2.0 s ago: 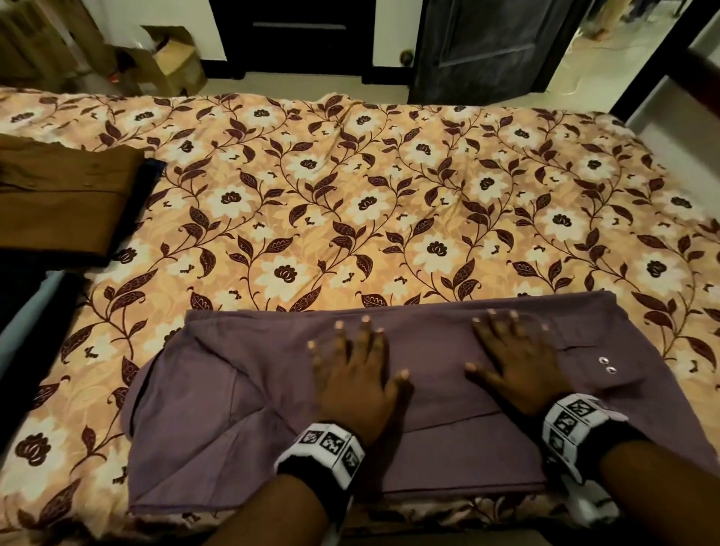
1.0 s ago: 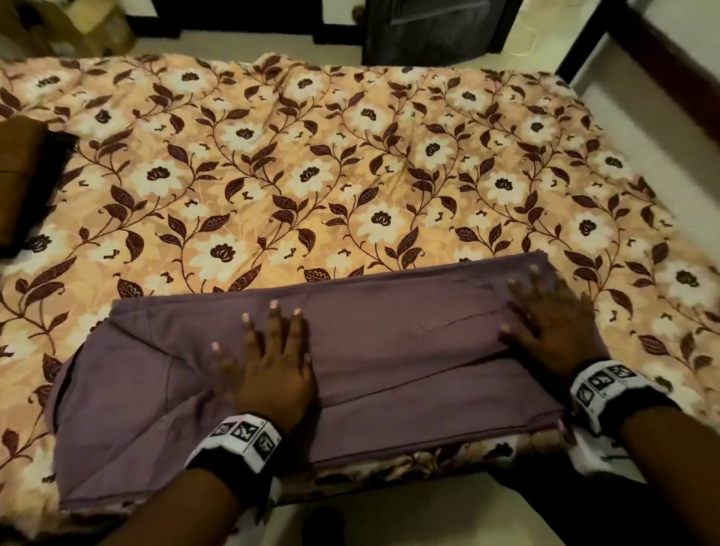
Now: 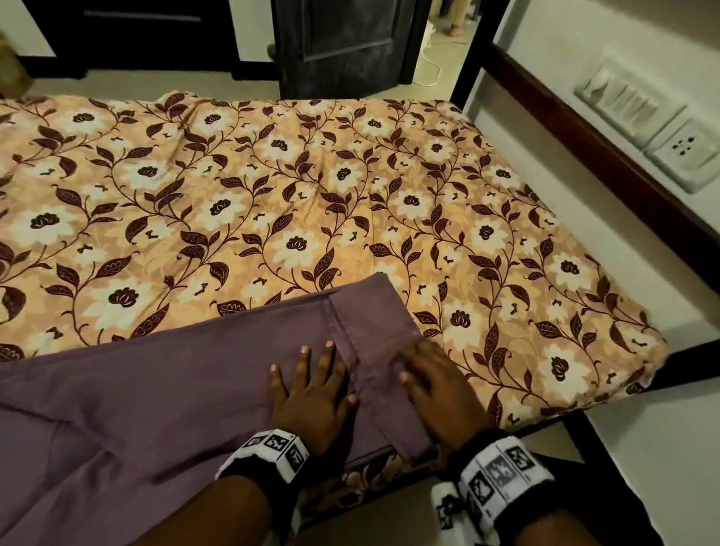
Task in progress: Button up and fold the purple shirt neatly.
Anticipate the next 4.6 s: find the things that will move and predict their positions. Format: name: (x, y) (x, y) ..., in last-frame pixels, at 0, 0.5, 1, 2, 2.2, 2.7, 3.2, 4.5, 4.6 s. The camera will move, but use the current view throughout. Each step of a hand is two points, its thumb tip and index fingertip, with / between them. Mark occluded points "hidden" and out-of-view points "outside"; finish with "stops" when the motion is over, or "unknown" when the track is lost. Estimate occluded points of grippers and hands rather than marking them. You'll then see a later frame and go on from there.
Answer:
purple button-up shirt: (191, 411) (210, 403) (209, 398) (208, 412) (109, 432) (99, 438) (190, 424) (190, 429) (183, 432)
left hand: (357, 394)/(346, 354) (382, 357)/(368, 314) (386, 367)/(348, 318) (368, 356)/(372, 363) (273, 367)/(277, 385) outside (59, 464)/(48, 458) (132, 502)/(79, 470) (112, 504)/(34, 495)
right hand: (391, 370)/(390, 341) (385, 365)/(396, 325) (361, 316)/(364, 286) (389, 377)/(386, 372) (240, 456)/(232, 436) (184, 408)/(207, 399) (272, 387)/(297, 340) (273, 468)/(273, 398) (262, 476)/(263, 402)

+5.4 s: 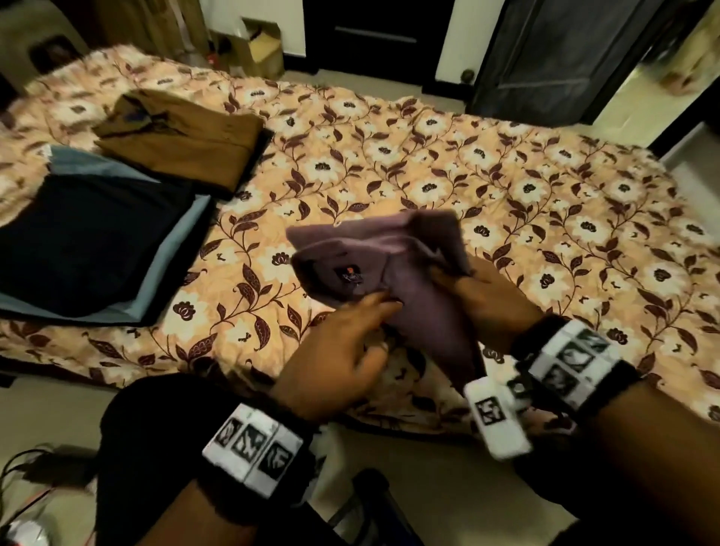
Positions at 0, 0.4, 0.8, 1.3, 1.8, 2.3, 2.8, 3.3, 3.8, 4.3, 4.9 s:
purple button-up shirt: (399, 276) (434, 330) (426, 318) (429, 318) (430, 331) (433, 334) (311, 211) (158, 93) (126, 80) (111, 54) (62, 29)
left hand: (376, 333)/(398, 305) (408, 299)/(398, 259) (394, 309)/(368, 277) (419, 371)/(405, 339) (411, 387)/(399, 345) (385, 299)/(378, 302) (268, 211)/(267, 193) (126, 126)/(102, 125) (165, 133)/(137, 105) (154, 130)/(119, 85) unknown
right hand: (416, 274)/(403, 268) (487, 275)/(501, 269) (458, 308)/(473, 286) (446, 356)/(453, 328) (453, 420)/(464, 360) (457, 335)/(466, 328) (360, 198)/(360, 188) (195, 73)/(194, 58) (175, 118)/(178, 101) (177, 123)/(188, 113) unknown

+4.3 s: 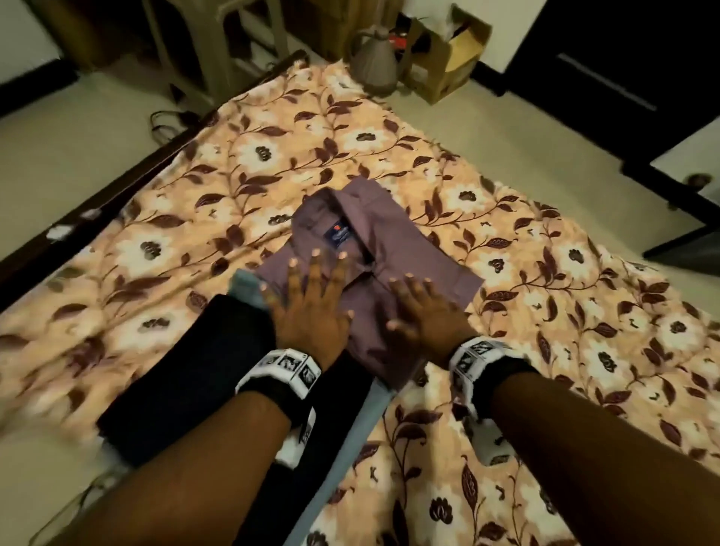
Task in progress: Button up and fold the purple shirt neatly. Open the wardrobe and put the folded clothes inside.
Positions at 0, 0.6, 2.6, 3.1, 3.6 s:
purple button-up shirt: (366, 281) (389, 276) stops

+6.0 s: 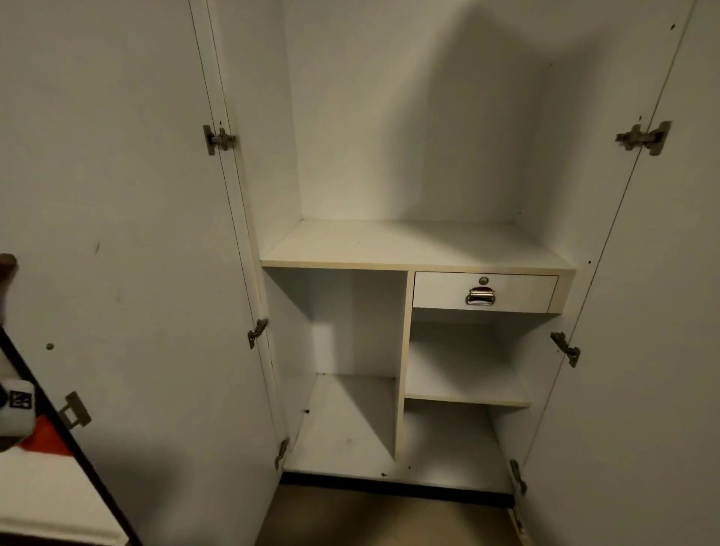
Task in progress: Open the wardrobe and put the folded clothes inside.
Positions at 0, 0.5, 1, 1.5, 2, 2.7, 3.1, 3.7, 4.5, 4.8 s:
stack of folded black and grey trousers: hidden hidden hidden hidden hidden hidden hidden outside (498, 332) (486, 220)

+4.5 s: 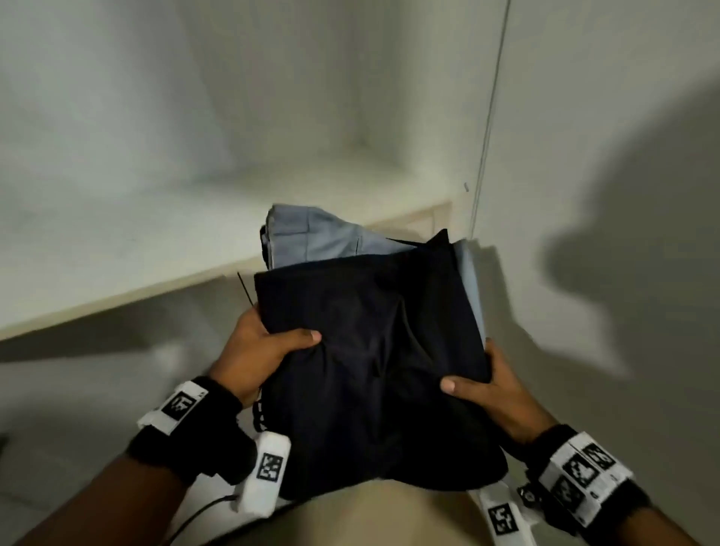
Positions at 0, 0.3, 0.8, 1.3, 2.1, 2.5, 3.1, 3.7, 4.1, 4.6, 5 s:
stack of folded black and grey trousers: (377, 360) (311, 161) (316, 162) (324, 168) (330, 162) stops
left hand: (320, 353)/(313, 314) (257, 115)/(244, 111) (269, 127)/(250, 136) (301, 149)/(292, 148) unknown
right hand: (443, 401)/(456, 359) (359, 115)/(368, 115) (341, 115)/(366, 112) (350, 145)/(347, 130) unknown

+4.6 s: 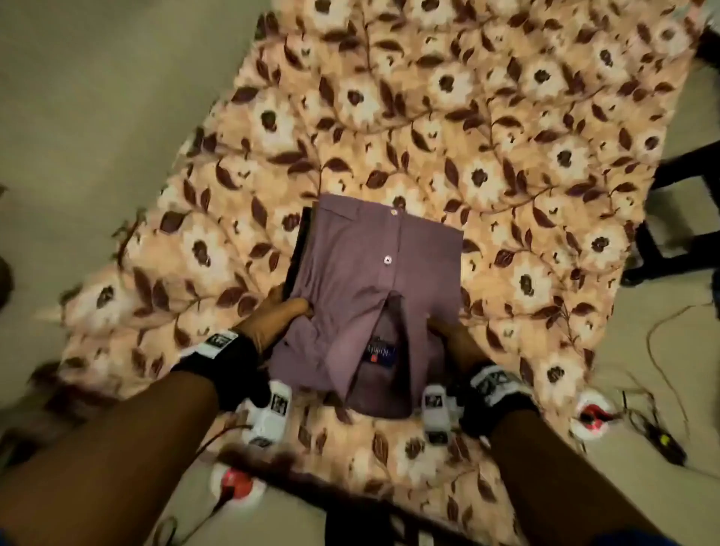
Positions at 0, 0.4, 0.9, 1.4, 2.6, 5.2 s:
purple button-up shirt: (377, 302) outside hidden hidden hidden hidden
left hand: (315, 306)/(319, 286) outside unknown
right hand: (420, 312)/(420, 304) outside/(329, 503) unknown

